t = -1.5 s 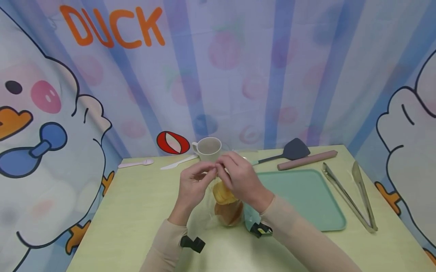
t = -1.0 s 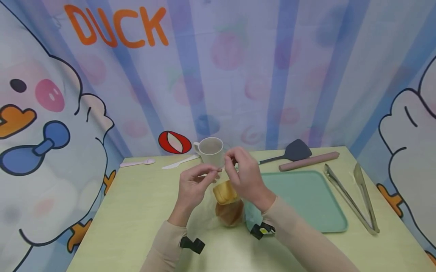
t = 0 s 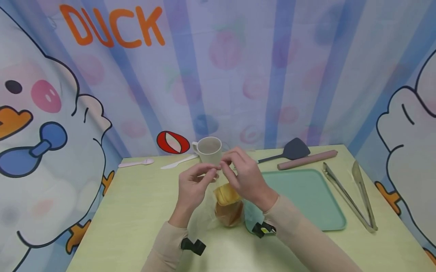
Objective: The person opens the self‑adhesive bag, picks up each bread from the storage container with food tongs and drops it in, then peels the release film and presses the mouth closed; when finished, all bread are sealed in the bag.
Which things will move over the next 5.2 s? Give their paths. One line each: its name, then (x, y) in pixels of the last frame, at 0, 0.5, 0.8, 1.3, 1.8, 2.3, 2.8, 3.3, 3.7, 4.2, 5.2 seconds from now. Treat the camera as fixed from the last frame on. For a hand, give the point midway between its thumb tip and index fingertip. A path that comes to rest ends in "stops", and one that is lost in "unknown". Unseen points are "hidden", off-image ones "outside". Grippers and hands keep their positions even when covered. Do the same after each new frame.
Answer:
clear plastic bag with bread: (223, 202) (220, 198) (219, 197) (218, 196) (213, 196) (209, 196) (209, 195) (210, 194) (209, 192) (211, 194) (213, 194)
thin clear release film strip: hidden hidden (245, 154) (263, 150) (294, 150) (288, 172) (282, 195) (275, 221) (275, 249) (262, 244) (255, 238)
left hand: (214, 166) (199, 164) (195, 164) (192, 163) (188, 161) (187, 162) (188, 161) (187, 157) (185, 156) (188, 156) (189, 157)
right hand: (222, 159) (247, 147) (265, 141) (285, 139) (311, 135) (319, 146) (305, 164) (283, 188) (270, 211) (248, 195) (232, 175)

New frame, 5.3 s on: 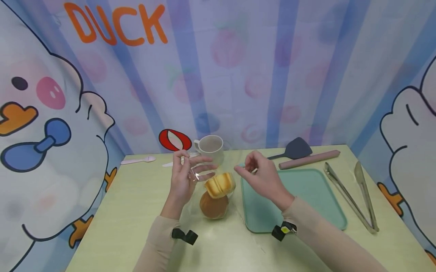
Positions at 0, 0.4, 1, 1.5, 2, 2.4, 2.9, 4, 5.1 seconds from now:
clear plastic bag with bread: (214, 192) (213, 192) (217, 185) (220, 186) (230, 186) (233, 186) (230, 185) (227, 184) (217, 192)
left hand: (191, 155) (185, 154) (186, 155) (190, 160) (184, 161) (195, 162) (196, 169) (196, 163) (209, 163)
right hand: (236, 167) (234, 161) (237, 153) (240, 153) (248, 154) (248, 153) (251, 154) (243, 151) (221, 169)

